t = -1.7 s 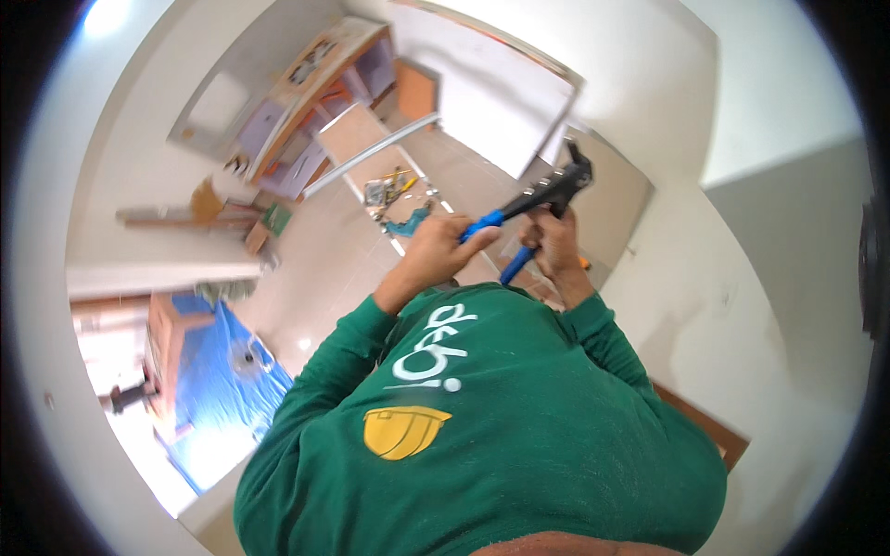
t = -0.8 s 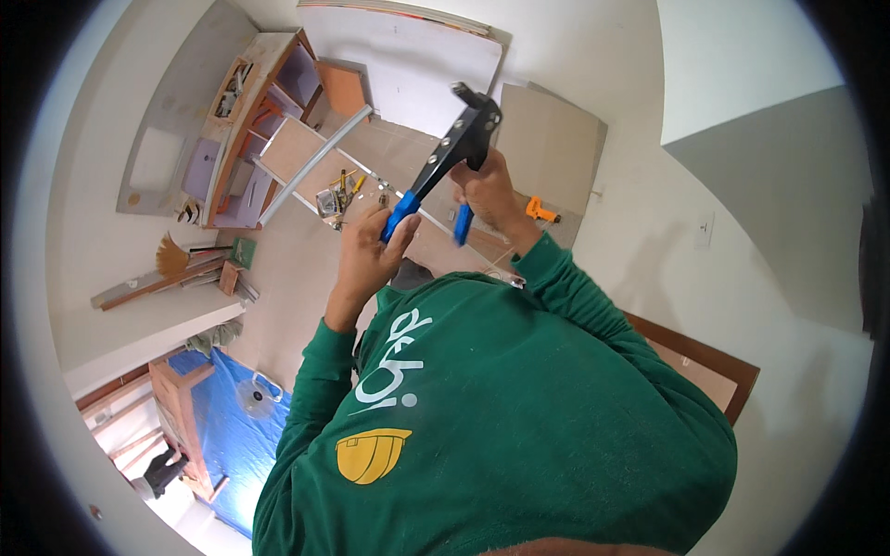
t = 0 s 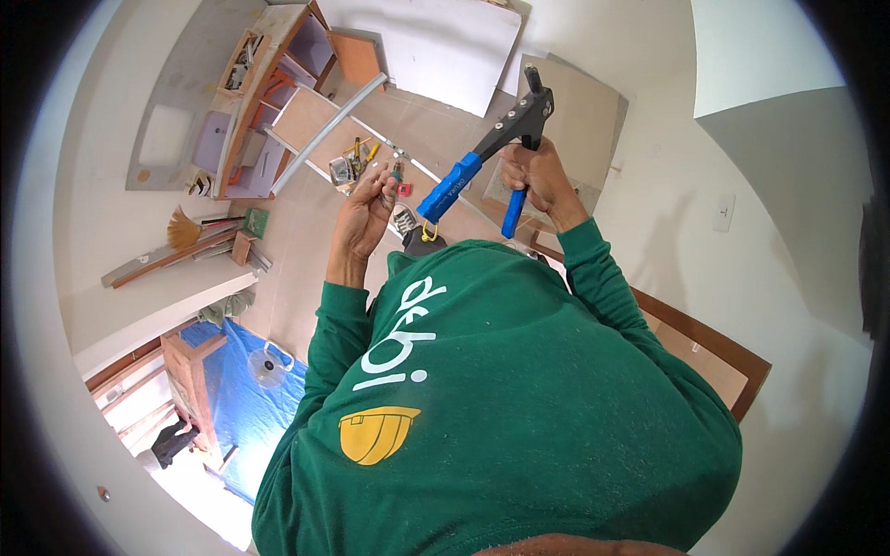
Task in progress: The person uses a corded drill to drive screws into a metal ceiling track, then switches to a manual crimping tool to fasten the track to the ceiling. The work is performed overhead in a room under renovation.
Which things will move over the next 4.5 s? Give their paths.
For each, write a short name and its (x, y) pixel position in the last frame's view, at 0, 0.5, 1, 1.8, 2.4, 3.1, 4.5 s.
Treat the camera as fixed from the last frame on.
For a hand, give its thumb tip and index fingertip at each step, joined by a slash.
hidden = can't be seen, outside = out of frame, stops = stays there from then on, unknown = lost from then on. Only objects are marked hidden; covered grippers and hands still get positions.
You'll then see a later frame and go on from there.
black hand rivet gun with blue grips: (503, 132) (508, 141) (477, 150) (468, 151) (477, 154) (433, 86) (444, 115)
left hand: (373, 178)/(386, 165) (381, 154)/(397, 149) (390, 85)/(404, 83) (439, 68)/(450, 65) (409, 127)/(427, 148) (440, 125)/(438, 164) (460, 152)/(449, 185)
right hand: (502, 149)/(515, 154) (505, 158)/(515, 160) (477, 170)/(484, 169) (467, 178)/(472, 173) (482, 176)/(484, 172) (484, 135)/(476, 165) (467, 202)/(467, 210)

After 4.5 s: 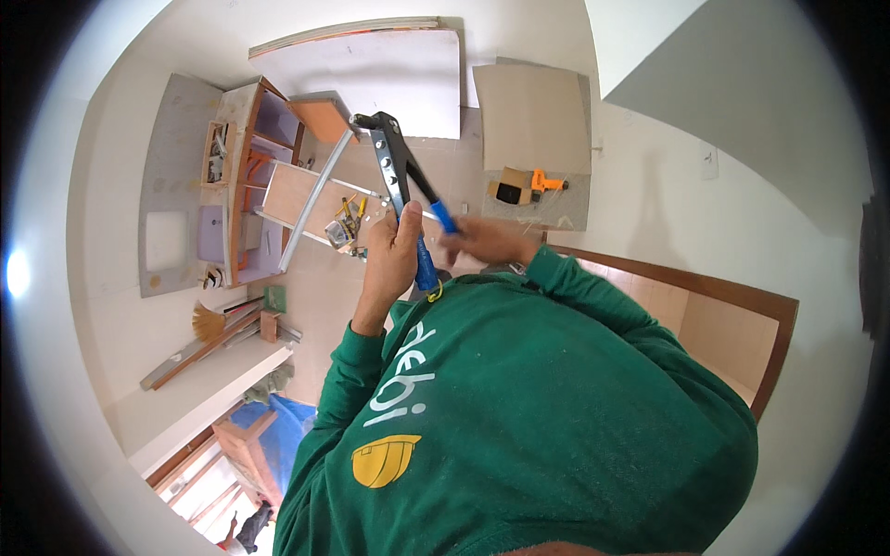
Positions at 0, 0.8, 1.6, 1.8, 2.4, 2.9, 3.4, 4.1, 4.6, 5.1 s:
black hand rivet gun with blue grips: (394, 170) (393, 190) (452, 202) (465, 198) (469, 188) (449, 203) stops
left hand: (413, 204)/(416, 235) (417, 224)/(419, 251) (419, 239)/(434, 260) (386, 239)/(404, 237) (365, 212)/(381, 210) (354, 158)/(371, 147) (375, 136)/(392, 122) (383, 134)/(397, 121) (374, 128)/(392, 117) (383, 128)/(398, 115)
right hand: (442, 242)/(447, 248) (451, 244)/(451, 239) (461, 184)/(466, 202) (481, 179)/(486, 196) (481, 171)/(482, 185) (464, 181)/(466, 195) (458, 183)/(463, 198) (460, 184)/(464, 202) (464, 177)/(459, 194) (462, 177)/(453, 191)

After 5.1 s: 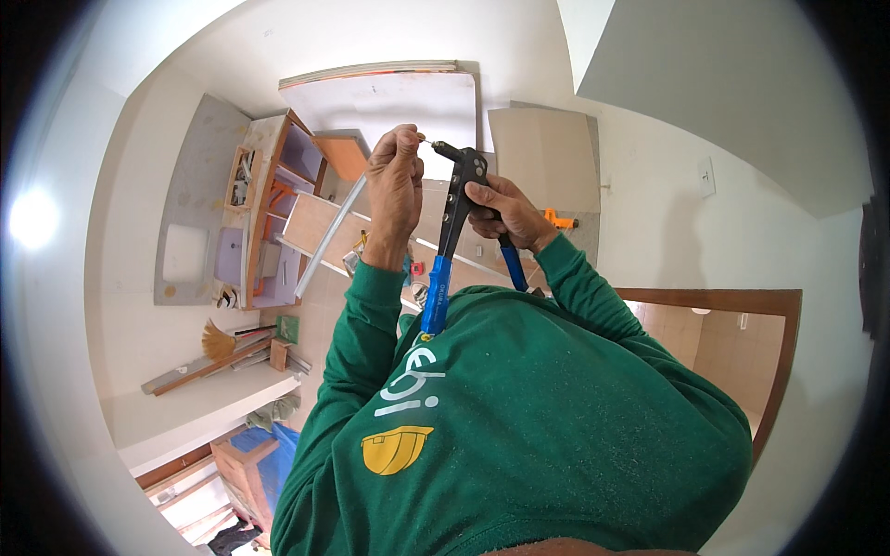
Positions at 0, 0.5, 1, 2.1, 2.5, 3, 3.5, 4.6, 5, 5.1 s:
left hand: (404, 136)/(417, 129) (410, 135)/(422, 129) (431, 135)/(443, 133) unknown

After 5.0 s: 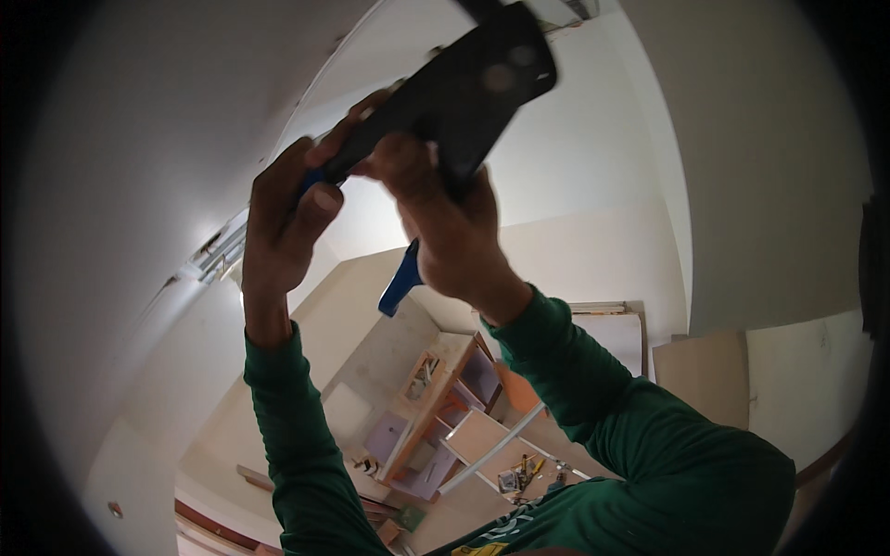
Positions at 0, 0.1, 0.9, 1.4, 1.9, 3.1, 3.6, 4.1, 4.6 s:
black hand rivet gun with blue grips: (438, 108) (444, 109) (473, 85) (369, 236) (420, 324) (377, 184) (569, 411) stops
left hand: (329, 180)/(335, 160) (322, 188)/(342, 151) (338, 129)/(334, 157) (241, 174)/(250, 154) (254, 179)/(254, 157) (315, 148)/(361, 140) (536, 434)/(513, 438) (556, 444)/(537, 446) (566, 441)/(551, 455)
right hand: (375, 152)/(350, 118) (367, 158)/(359, 117) (433, 148)/(401, 115) (314, 147)/(276, 104) (376, 292)/(352, 239) (379, 129)/(362, 94) (553, 427)/(555, 417) (573, 425)/(569, 413) (574, 430)/(576, 436)

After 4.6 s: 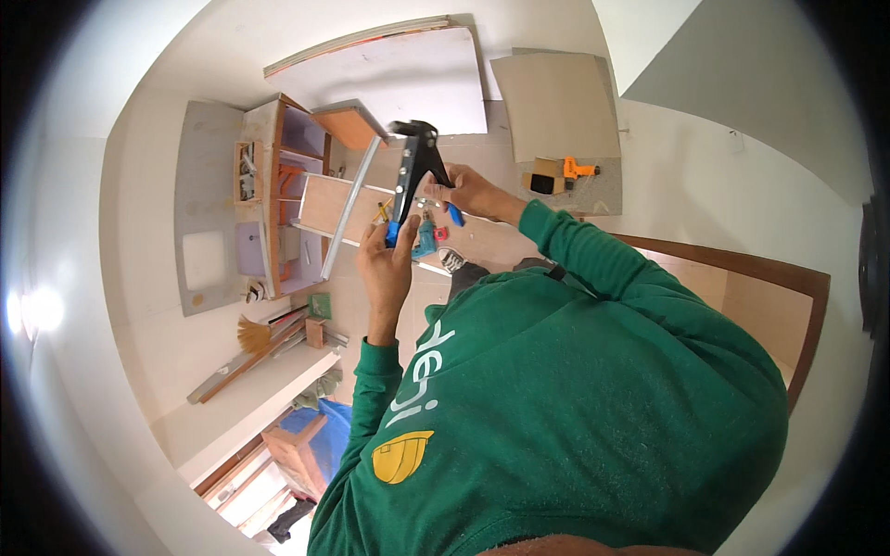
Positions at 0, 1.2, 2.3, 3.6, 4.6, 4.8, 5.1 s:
black hand rivet gun with blue grips: (412, 171) (566, 146) (525, 167) (501, 189) (502, 191) (506, 190) (511, 189)
left hand: (415, 218)/(402, 237) (411, 218)/(418, 216) (483, 206)/(493, 186) (444, 109)/(454, 116) (456, 108)/(459, 113) (462, 106)/(464, 113) (490, 120)/(490, 116)
right hand: (421, 192)/(426, 198) (514, 182)/(516, 181) (491, 216)/(496, 222) (513, 217)/(512, 224) (505, 219)/(513, 231) (508, 219)/(515, 229) (516, 218)/(519, 227)

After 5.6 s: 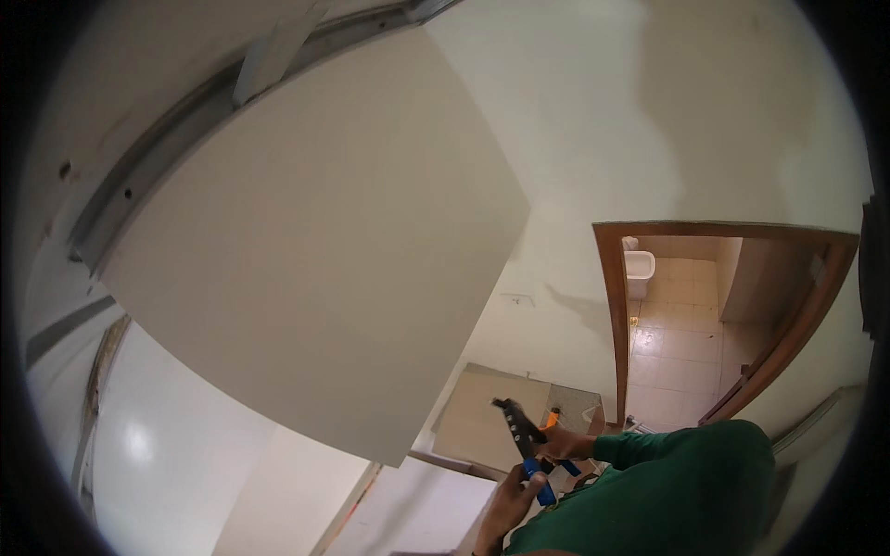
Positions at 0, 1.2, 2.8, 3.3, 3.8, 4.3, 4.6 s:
black hand rivet gun with blue grips: (523, 436) (309, 191) (133, 222) (157, 274) (403, 319) (470, 259) (498, 260)
small silver blind rivet: hidden hidden hidden hidden (348, 205) (429, 183) (460, 192)
left hand: (535, 475)/(530, 467) (250, 290)/(207, 338) (109, 404)/(71, 395) (116, 392)/(96, 401) (368, 363)/(300, 384) (172, 219)/(133, 197) (212, 172)/(170, 151)
right hand: (527, 446)/(534, 454) (416, 250)/(380, 269) (359, 343)/(310, 326) (377, 338)/(322, 317) (456, 338)/(418, 328) (508, 286)/(485, 288) (530, 284)/(510, 286)

